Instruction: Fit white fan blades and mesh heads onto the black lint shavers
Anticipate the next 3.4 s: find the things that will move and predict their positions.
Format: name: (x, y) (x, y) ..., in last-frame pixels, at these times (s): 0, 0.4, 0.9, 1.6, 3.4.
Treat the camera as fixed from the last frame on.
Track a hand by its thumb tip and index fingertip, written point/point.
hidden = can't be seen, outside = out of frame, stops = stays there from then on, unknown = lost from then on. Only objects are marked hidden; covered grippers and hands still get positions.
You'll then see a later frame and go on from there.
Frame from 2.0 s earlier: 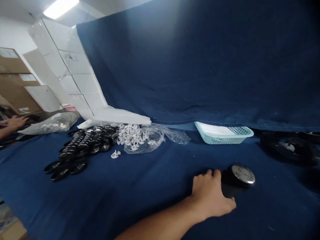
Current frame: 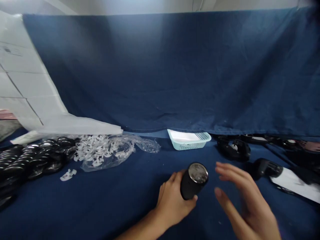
black lint shaver with silver mesh head: (192, 183) (200, 191) (204, 207) (208, 210) (211, 206)
left hand: (194, 199)/(188, 173) (214, 214)/(198, 177) (187, 181)/(218, 205) (190, 188)/(221, 226) (205, 192)/(220, 200)
right hand: (218, 196)/(218, 172) (206, 195)/(206, 173) unknown

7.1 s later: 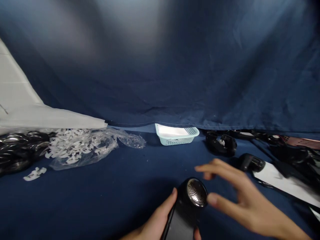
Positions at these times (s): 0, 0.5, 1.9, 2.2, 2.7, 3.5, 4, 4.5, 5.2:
black lint shaver with silver mesh head: (186, 211) (191, 219) (209, 198) (207, 183) (194, 187) (196, 189) (198, 189) (197, 210) (197, 189)
left hand: (171, 185)/(196, 229) (176, 188)/(203, 239) (209, 204)/(217, 181) (199, 177)/(206, 158) (188, 183)/(191, 160) (188, 187)/(189, 164) (189, 186)/(189, 163) (202, 231)/(188, 177) (185, 185)/(187, 163)
right hand: (205, 208)/(194, 175) outside/(185, 184) (212, 165)/(197, 172) (211, 169)/(200, 161) (202, 185)/(194, 164) (200, 174)/(192, 162) (201, 177)/(194, 162) (195, 183)/(178, 201) (203, 192)/(191, 168)

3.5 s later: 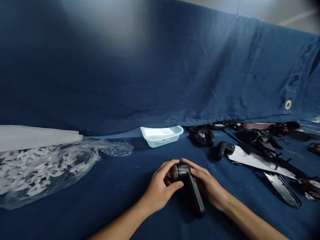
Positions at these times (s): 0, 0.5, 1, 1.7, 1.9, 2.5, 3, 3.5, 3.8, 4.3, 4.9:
black lint shaver with silver mesh head: (189, 183) (191, 183) (193, 203) (190, 183) (189, 183) (189, 182) (190, 182) (195, 190) (194, 187) (195, 188) (190, 196)
left hand: (182, 184)/(179, 162) (182, 182)/(180, 161) (199, 219)/(181, 174) (179, 183)/(178, 162) (177, 183)/(178, 162) (178, 185)/(181, 171) (179, 188)/(182, 175) (184, 191)/(186, 174) (184, 192)/(186, 173) (185, 191)/(186, 171) (178, 178)/(175, 165)
right hand: (191, 169)/(182, 160) (191, 171)/(183, 159) (187, 178)/(175, 200) (195, 185)/(181, 166) (194, 185)/(182, 164) (194, 192)/(185, 165) (196, 193)/(187, 166) (195, 183)/(186, 168) (195, 178)/(185, 168) (195, 181)/(186, 167) (195, 183)/(180, 179)

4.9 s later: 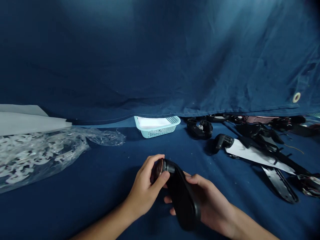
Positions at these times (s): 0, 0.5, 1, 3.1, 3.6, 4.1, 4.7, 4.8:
black lint shaver with silver mesh head: (179, 191) (178, 177) (179, 179) (180, 195) (181, 194) (177, 187) (173, 179) (172, 181)
left hand: (167, 172)/(166, 158) (168, 175)/(168, 157) (164, 187)/(168, 163) (174, 192)/(179, 179) (174, 192)/(179, 179) (172, 179)/(174, 173) (154, 157)/(158, 160) (156, 160)/(160, 162)
right hand: (186, 178)/(170, 173) (184, 184)/(177, 159) (185, 199)/(180, 163) unknown

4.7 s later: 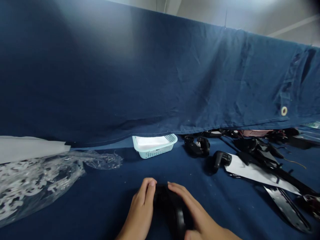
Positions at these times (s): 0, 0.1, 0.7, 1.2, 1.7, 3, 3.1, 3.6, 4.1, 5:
black lint shaver with silver mesh head: (173, 209) (172, 212) (171, 182) (172, 188) (169, 189) (171, 184) (171, 185) (171, 185) (173, 187) (168, 194)
left hand: (152, 183)/(157, 186) (154, 187)/(159, 188) (158, 189)/(150, 172) (168, 206)/(155, 181) (158, 186)/(156, 183) (164, 200)/(156, 181) (163, 199)/(156, 180) (164, 200)/(157, 181) (165, 202)/(158, 182) (163, 198)/(156, 181)
right hand: outside/(169, 188) outside/(166, 195) (185, 195)/(175, 185) (191, 184)/(179, 186) (179, 198)/(178, 181) (182, 190)/(182, 170) (182, 189)/(183, 168) (184, 189)/(182, 171) (183, 189)/(183, 170) (182, 202)/(177, 184)

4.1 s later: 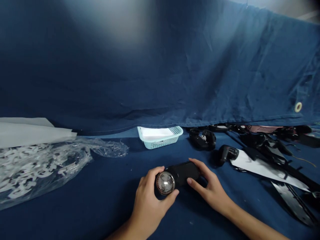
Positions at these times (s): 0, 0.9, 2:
black lint shaver with silver mesh head: (178, 176) (174, 182) (172, 190)
left hand: (171, 189)/(164, 171) (169, 186)/(162, 169) (171, 196)/(167, 175)
right hand: (189, 179)/(189, 160) (187, 190)/(183, 173) (157, 129)/(159, 126)

